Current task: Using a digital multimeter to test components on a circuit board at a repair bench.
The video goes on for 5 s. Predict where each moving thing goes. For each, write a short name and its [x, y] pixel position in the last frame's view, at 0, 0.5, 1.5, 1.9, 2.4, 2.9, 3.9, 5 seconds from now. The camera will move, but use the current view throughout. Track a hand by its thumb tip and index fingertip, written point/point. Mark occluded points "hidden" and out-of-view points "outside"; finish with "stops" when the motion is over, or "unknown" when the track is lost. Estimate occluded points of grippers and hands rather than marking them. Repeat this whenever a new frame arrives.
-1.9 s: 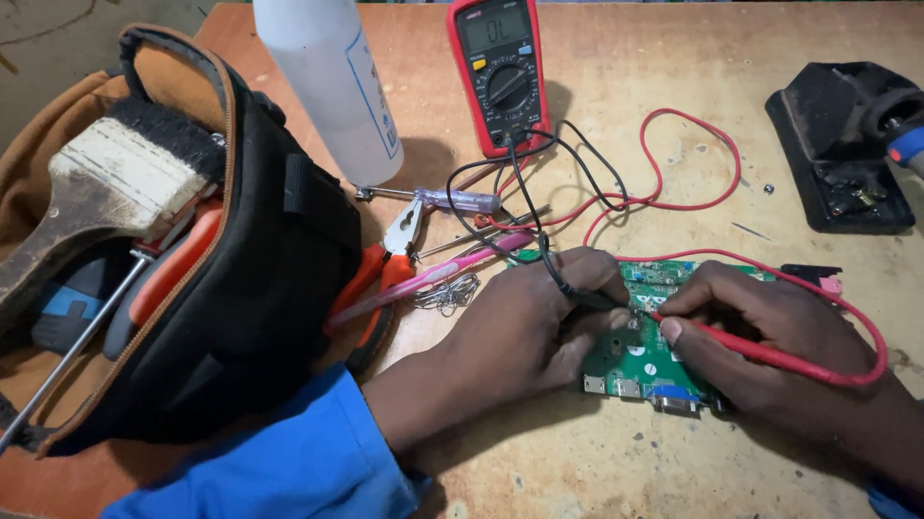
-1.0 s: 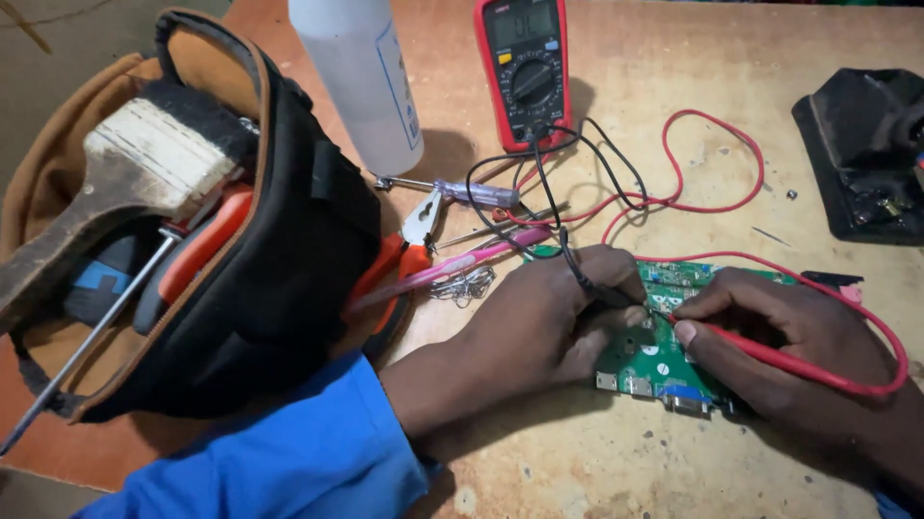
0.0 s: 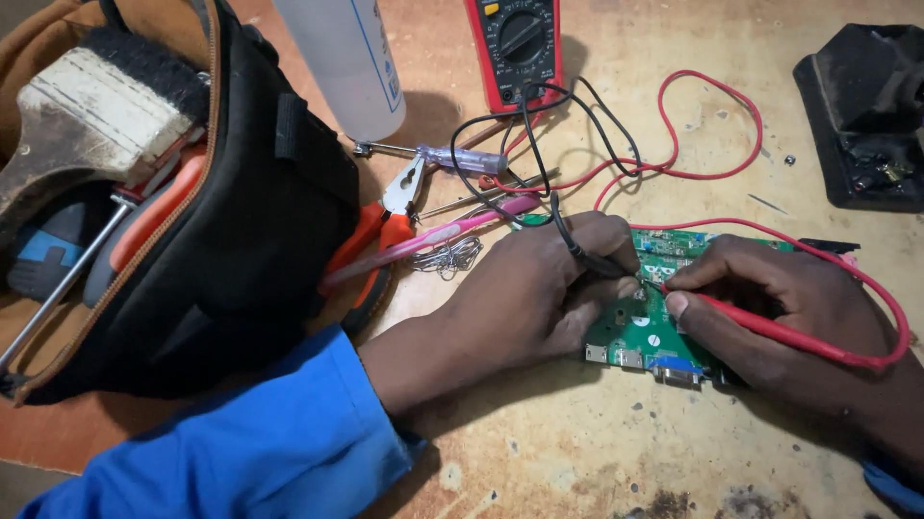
red multimeter probe: [748, 320] [748, 320] [768, 365] [754, 319] [756, 306] [757, 272] [760, 265] [758, 251]
black multimeter probe: [601, 267] [602, 268] [619, 309] [608, 277] [618, 277] [616, 270] [604, 301] [610, 279]
left hand: [622, 285]/[620, 280] [624, 286]/[624, 280] [613, 339]/[658, 306] [627, 289]/[638, 282] [645, 287]/[642, 286] [646, 279]/[637, 291] [602, 320]/[647, 299] [640, 287]/[639, 272]
right hand: [670, 301]/[673, 306] [672, 302]/[674, 306] [697, 341]/[685, 334] [676, 306]/[670, 300] [686, 310]/[671, 294] [699, 282]/[676, 283] [692, 275]/[679, 284] [702, 257]/[682, 257]

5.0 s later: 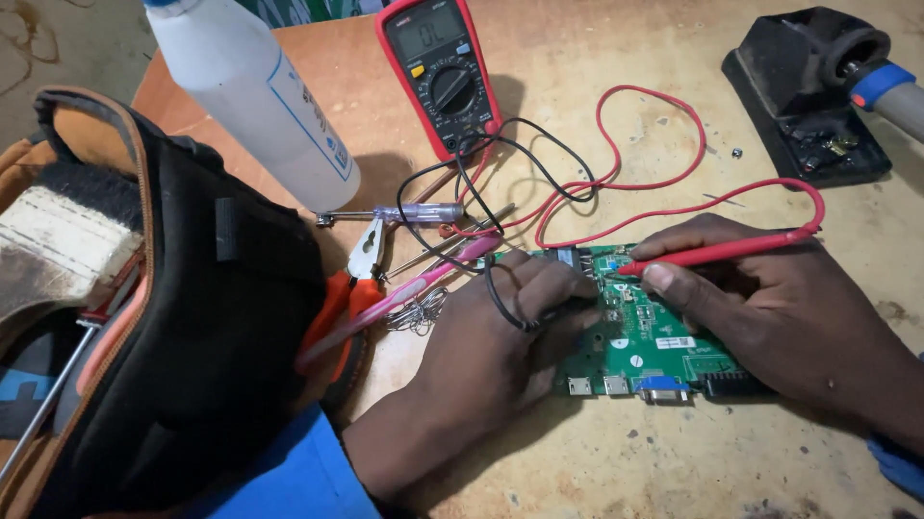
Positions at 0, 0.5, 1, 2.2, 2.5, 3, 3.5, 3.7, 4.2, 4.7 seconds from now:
black multimeter probe: [563, 311] [563, 321] [550, 328] stops
left hand: [593, 315]/[589, 299] [599, 317]/[601, 302] [578, 333]/[597, 312] [585, 314]/[585, 312] [583, 315]/[582, 309] [584, 314]/[580, 313] [585, 315]/[582, 312] [586, 316]/[583, 312] [586, 319]/[579, 316] [582, 320]/[579, 320]
right hand: [653, 270]/[639, 271] [647, 274]/[634, 274] [653, 271]/[636, 279] [661, 249]/[636, 276] [661, 252]/[635, 274] stops

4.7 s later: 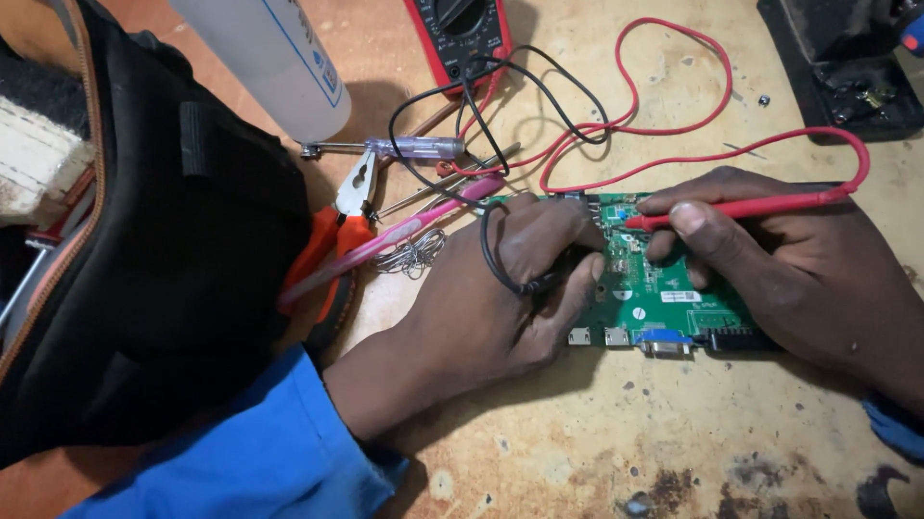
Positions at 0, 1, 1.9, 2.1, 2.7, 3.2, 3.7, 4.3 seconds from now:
right hand: [680, 204]/[649, 222] [676, 208]/[650, 224] [675, 215]/[645, 221] [677, 214]/[648, 219] [674, 210]/[650, 253] [678, 208]/[651, 256] [679, 209]/[656, 263] [679, 214]/[645, 228]

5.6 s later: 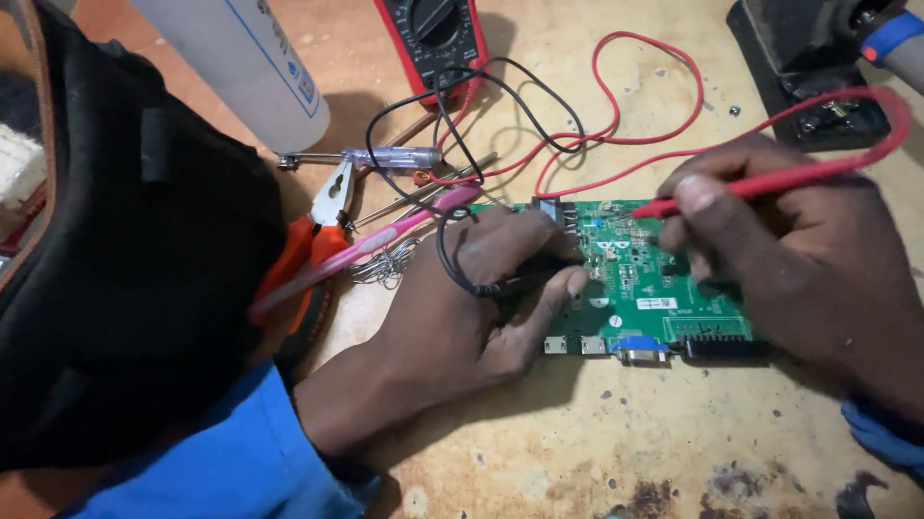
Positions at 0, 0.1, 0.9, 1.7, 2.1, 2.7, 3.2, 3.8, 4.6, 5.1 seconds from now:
red multimeter probe: [745, 187] [760, 175] [724, 203] [717, 207] [718, 207] [715, 206] [718, 209] [720, 190] [714, 196] [714, 199]
black multimeter probe: [531, 278] [531, 282] [540, 284] [544, 261] [542, 260] [542, 259] [546, 263] [550, 237] [560, 237] [565, 240]
left hand: [583, 275]/[570, 271] [582, 279]/[571, 272] [591, 285]/[591, 271] [579, 273]/[590, 264] [584, 277]/[590, 262] [582, 276]/[588, 256] [586, 274]/[590, 265] [565, 249]/[583, 215] [580, 245]/[593, 216] [586, 250]/[595, 218]
right hand: [685, 190]/[667, 216] [706, 168]/[685, 212] [663, 204]/[648, 244] [662, 209]/[650, 242] [657, 210]/[652, 256] [657, 207]/[648, 247] [653, 209]/[659, 267] [669, 184]/[647, 198] [661, 194]/[641, 199] [655, 197]/[646, 211]

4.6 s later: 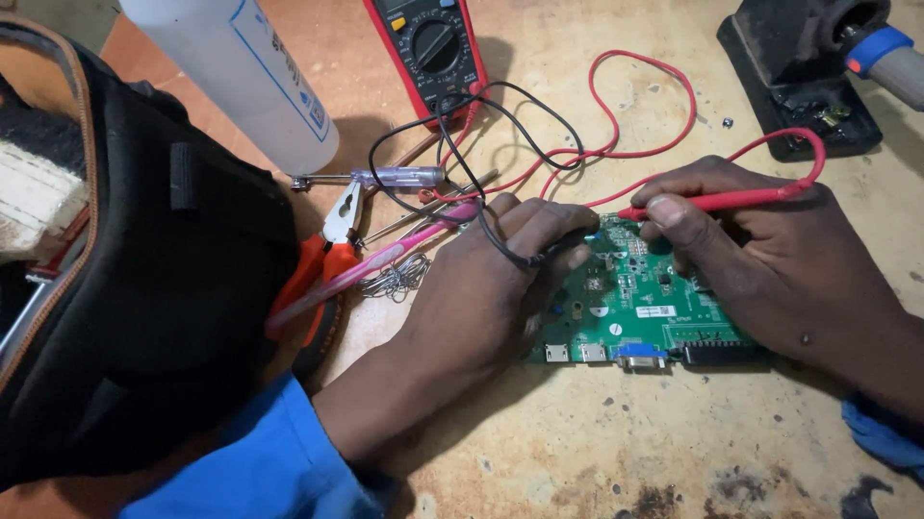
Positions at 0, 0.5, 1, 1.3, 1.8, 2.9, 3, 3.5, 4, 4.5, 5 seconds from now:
red multimeter probe: [712, 202] [712, 205] [702, 209] [699, 212] [702, 214] [726, 188] [715, 198] [708, 199] [707, 217] [650, 301] [728, 237]
black multimeter probe: [563, 245] [567, 248] [552, 243] [547, 239] [536, 230] [506, 207] [497, 204] [494, 201] [479, 194] [470, 182] [446, 170]
green circuit board: [634, 287] [634, 287] [634, 287] [634, 287] [634, 287] [634, 287] [634, 287] [634, 287] [634, 287] [636, 274] [639, 257]
left hand: [582, 252]/[595, 224] [588, 256]/[596, 226] [571, 251]/[583, 232] [563, 248]/[574, 223] [553, 236]/[570, 221] [529, 211]/[550, 201] [521, 207]/[539, 195] [518, 201]/[539, 206] [502, 191]/[526, 187] [493, 179]/[512, 198] [464, 167]/[484, 197]
right hand: [659, 202]/[642, 207] [654, 205]/[647, 218] [657, 206]/[642, 213] [650, 211]/[634, 205] [649, 212]/[637, 210] [682, 181]/[655, 198] [660, 194]/[642, 207] [659, 193]/[637, 186] [661, 223]/[617, 192] [617, 369]/[595, 314] [695, 251]/[649, 234]

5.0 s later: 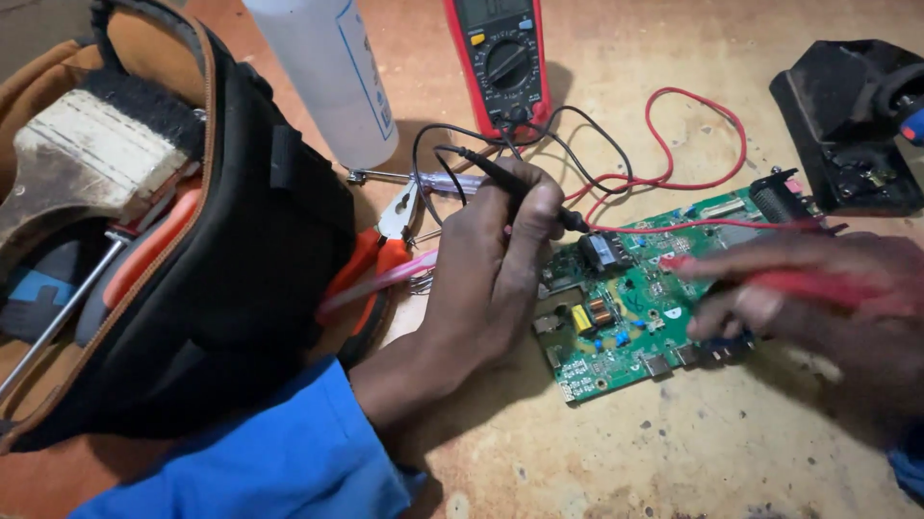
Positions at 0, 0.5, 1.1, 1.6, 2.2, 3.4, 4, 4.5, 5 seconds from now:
red multimeter probe: [772, 284] [741, 271] [728, 280] stops
black multimeter probe: [523, 189] [556, 215] [562, 215] [569, 219] [571, 216] [592, 240] stops
left hand: [546, 189]/[551, 218] [597, 236]/[580, 251] [597, 241]/[575, 256] [605, 248]/[568, 267] [607, 247]/[568, 266] [618, 272]/[592, 274] [619, 275]/[581, 281] [621, 271]/[598, 275] [625, 272]/[602, 276]
right hand: [739, 293]/[691, 271] [715, 271]/[674, 283] [698, 282]/[651, 289] [694, 285]/[653, 294] [689, 280]/[651, 292] [701, 275]/[657, 302] [699, 276]/[658, 304] [696, 281]/[658, 310] [695, 284]/[659, 313]

